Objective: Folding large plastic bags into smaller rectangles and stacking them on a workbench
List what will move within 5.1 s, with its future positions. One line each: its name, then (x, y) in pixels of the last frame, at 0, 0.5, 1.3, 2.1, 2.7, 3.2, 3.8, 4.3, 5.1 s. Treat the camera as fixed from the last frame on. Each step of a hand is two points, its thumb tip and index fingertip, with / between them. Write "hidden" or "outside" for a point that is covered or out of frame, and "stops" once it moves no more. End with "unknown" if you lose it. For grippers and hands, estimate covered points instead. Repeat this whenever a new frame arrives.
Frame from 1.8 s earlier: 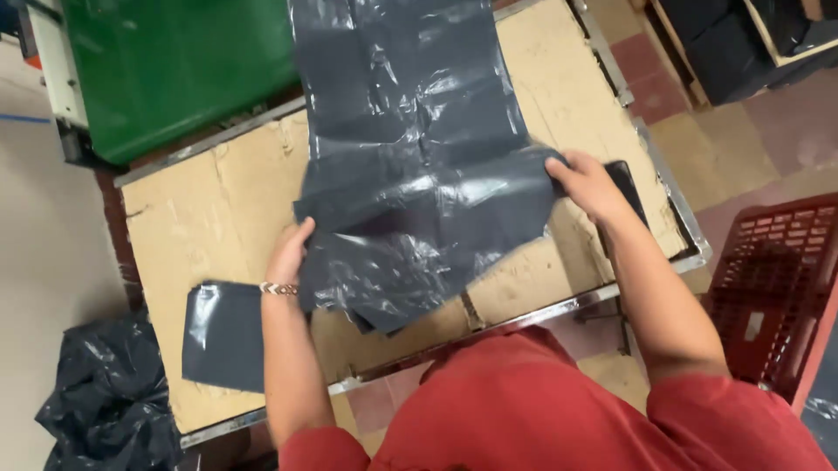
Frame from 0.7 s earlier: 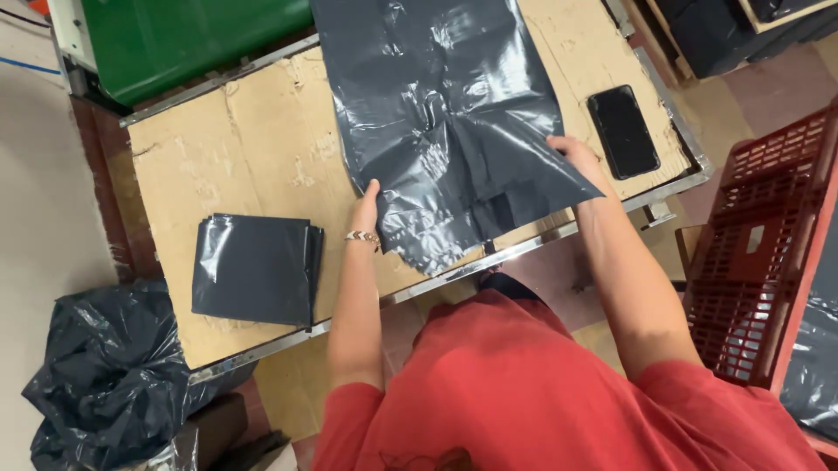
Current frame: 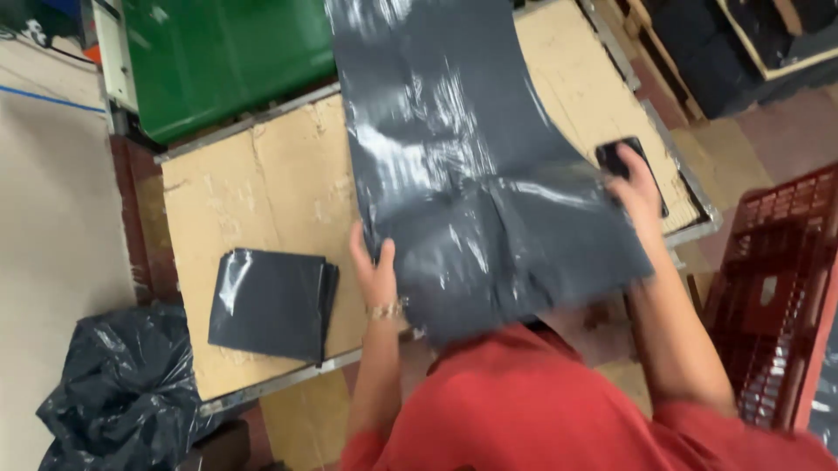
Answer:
black plastic bag: (465, 164) (477, 177) (435, 134) (430, 160) (451, 206) (453, 200) (458, 206) (504, 226) (526, 222)
left hand: (389, 241)/(365, 228) (341, 219)/(349, 214) (388, 252)/(376, 252) (459, 163)/(448, 146) (332, 212)/(343, 215) (386, 270)/(387, 253) (431, 291)/(429, 283) (466, 207)/(480, 223) (448, 263)/(431, 247)
right hand: (609, 181)/(612, 155) (653, 122)/(647, 110) (483, 74)/(509, 56) (459, 58)/(468, 43) (558, 190)/(540, 173) (564, 186)/(552, 172) (527, 250)/(513, 230) (536, 279)/(535, 284) (513, 237)/(520, 226)

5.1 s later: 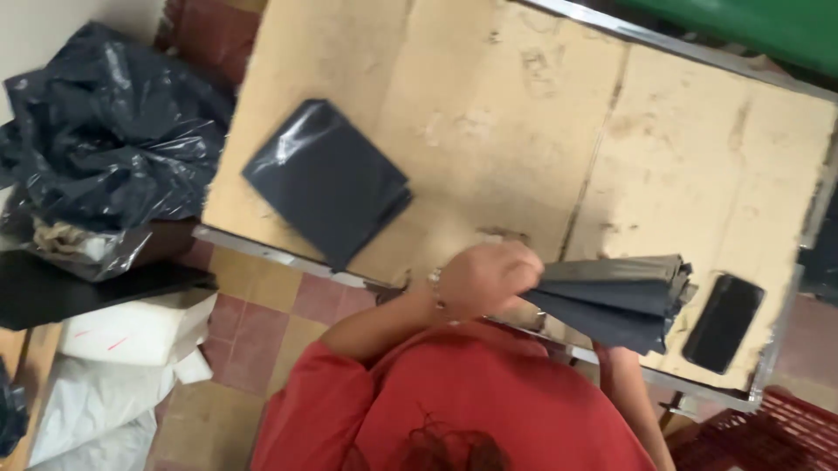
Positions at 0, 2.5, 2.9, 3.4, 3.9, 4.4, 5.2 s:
black plastic bag: hidden outside outside outside (368, 39) (364, 132) (362, 139)
left hand: (531, 293)/(533, 273) (456, 357)/(453, 355) (319, 298)/(323, 296) (328, 239)/(333, 237) (398, 144)/(404, 149) (231, 169)/(249, 167) (256, 200)/(256, 208)
right hand: (573, 284)/(584, 276) outside (471, 127)/(506, 114) (427, 67)/(447, 79) (432, 88)/(434, 92) (442, 239)/(455, 223) (437, 245)/(451, 243)

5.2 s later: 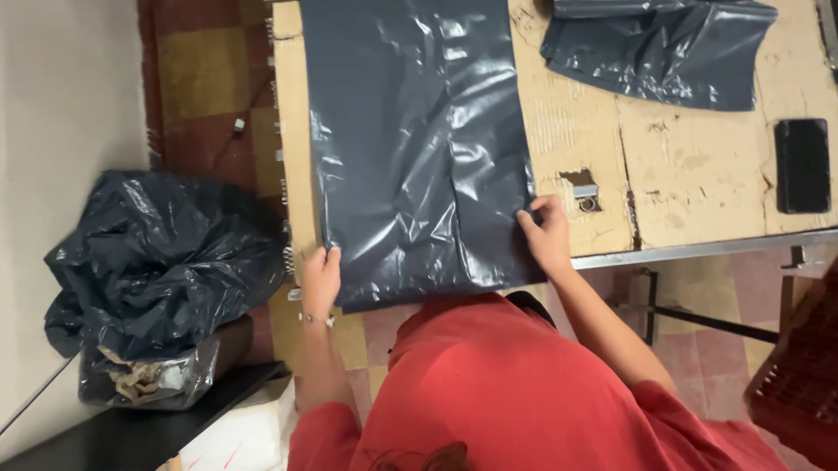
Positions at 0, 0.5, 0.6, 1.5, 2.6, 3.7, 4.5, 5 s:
black plastic bag: (422, 144) (448, 208) (432, 144) (416, 105) (429, 161) (477, 188) (429, 186) (429, 186)
black plastic bag: (657, 50) (657, 50) (657, 50) (657, 50) (657, 50) (657, 50) outside outside
left hand: (336, 250)/(337, 259) (283, 311)/(324, 292) (294, 221)/(288, 203) (346, 117)/(325, 100) (349, 178)/(316, 152) (412, 178)/(401, 183) (587, 159)/(576, 156) (591, 215)/(585, 217)
right hand: (523, 212)/(535, 204) (687, 189)/(666, 186) (626, 104)/(620, 111) (469, 29)/(496, 19) (537, 195)/(519, 179) (516, 212)/(499, 222) (754, 30)/(793, 3) (751, 63)/(747, 50)

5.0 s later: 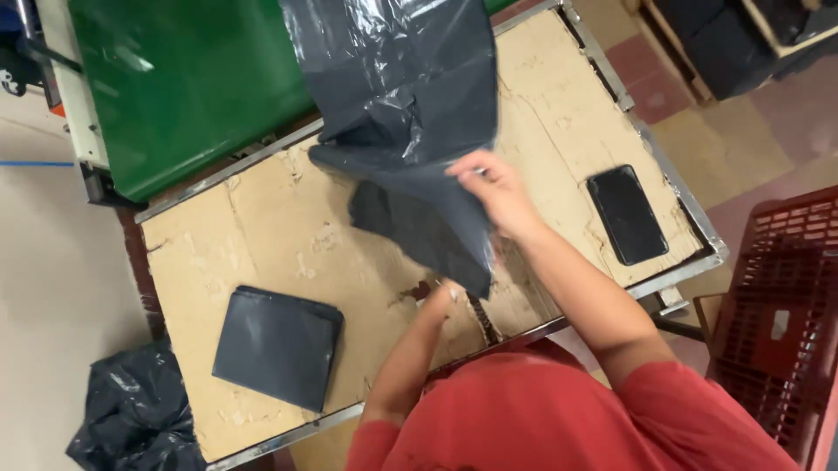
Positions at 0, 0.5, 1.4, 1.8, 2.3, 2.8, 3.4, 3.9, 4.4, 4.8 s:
black plastic bag: (409, 124) (428, 187) (430, 206) (424, 205) (424, 202) (441, 253) (437, 252) (467, 261) (508, 248) (505, 253)
left hand: (477, 282)/(472, 284) (378, 277)/(372, 281) (343, 217)/(322, 216) (348, 233)/(329, 226) (445, 222)/(434, 200) (313, 235)/(345, 227) (421, 342)/(410, 313) (479, 347)/(476, 336) (460, 239)/(446, 246) (473, 236)/(459, 235)
right hand: (464, 173)/(453, 166) (539, 248)/(535, 234) (479, 118)/(485, 118) (469, 126)/(487, 111) (437, 100)/(453, 90) (521, 236)/(521, 230) (474, 311)/(446, 273) (477, 351)/(457, 325) (559, 276)/(543, 276) (541, 279)/(539, 271)

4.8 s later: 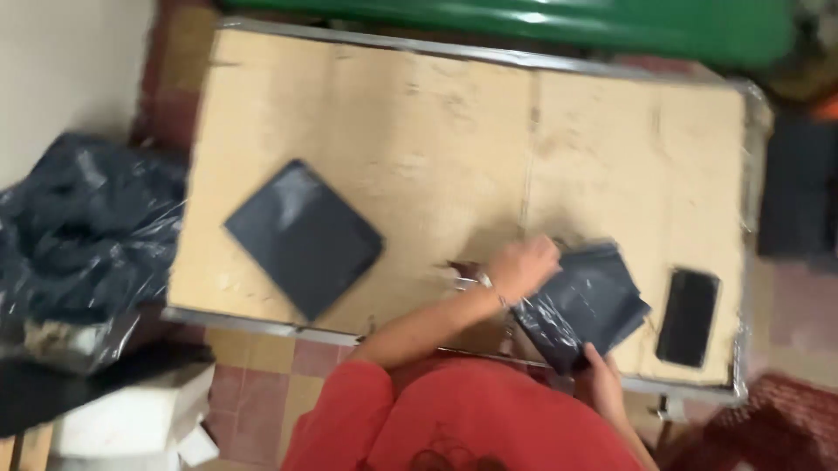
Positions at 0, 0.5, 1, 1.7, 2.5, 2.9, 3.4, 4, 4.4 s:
black plastic bag: (305, 238) hidden hidden (432, 382) outside hidden hidden hidden hidden
black plastic bag: (583, 304) (297, 239) (311, 237) (461, 415) outside outside hidden hidden hidden
black plastic bag: hidden hidden hidden hidden hidden hidden outside outside (305, 177)
black plastic bag: hidden hidden hidden hidden hidden hidden outside (593, 17) (581, 165)
left hand: (556, 267)/(542, 258) (266, 197)/(251, 188) (304, 201)/(283, 185) (428, 352)/(432, 296) (515, 343)/(517, 344) (391, 164)/(398, 169) (337, 44)/(361, 56) (324, 83)/(331, 100) (266, 272)/(282, 279)
right hand: (586, 340)/(583, 330) (363, 265)/(369, 251) (358, 270)/(368, 254) (462, 384)/(468, 362) outside (625, 334)/(653, 317) (553, 88)/(538, 92) (566, 143)/(558, 156) (431, 249)/(415, 245)

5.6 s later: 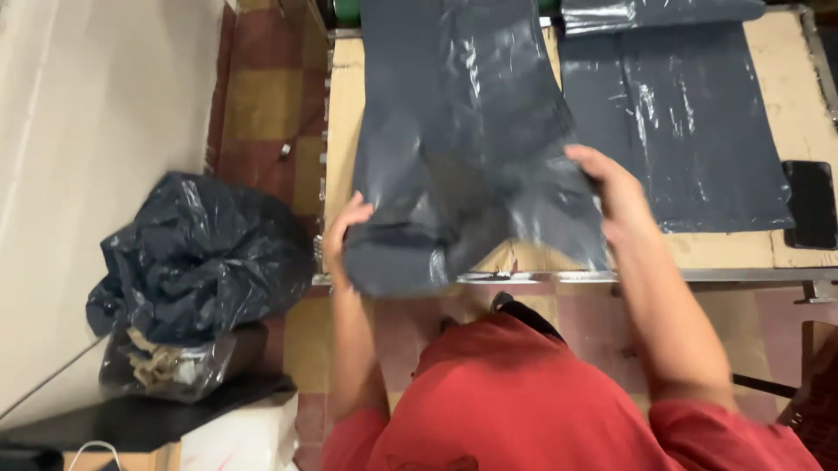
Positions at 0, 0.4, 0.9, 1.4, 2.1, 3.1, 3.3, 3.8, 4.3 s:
black plastic bag: (465, 144) (482, 202) (456, 141) (458, 132) (468, 174) (461, 176) (462, 176) (470, 233) (458, 225)
left hand: (360, 225)/(369, 223) (301, 315)/(348, 269) (370, 101)/(355, 106) (481, 149)/(473, 119) (396, 170)/(385, 170) (364, 231)/(374, 223) (399, 247)/(388, 234) (453, 254)/(455, 262) (406, 218)/(391, 215)
right hand: (579, 167)/(570, 147) (684, 247)/(666, 245) (523, 82)/(530, 84) (513, 84)/(534, 66) (543, 155)/(566, 132) (557, 226)/(544, 216) (545, 237)/(537, 223) (469, 303)/(456, 291) (552, 250)/(536, 251)

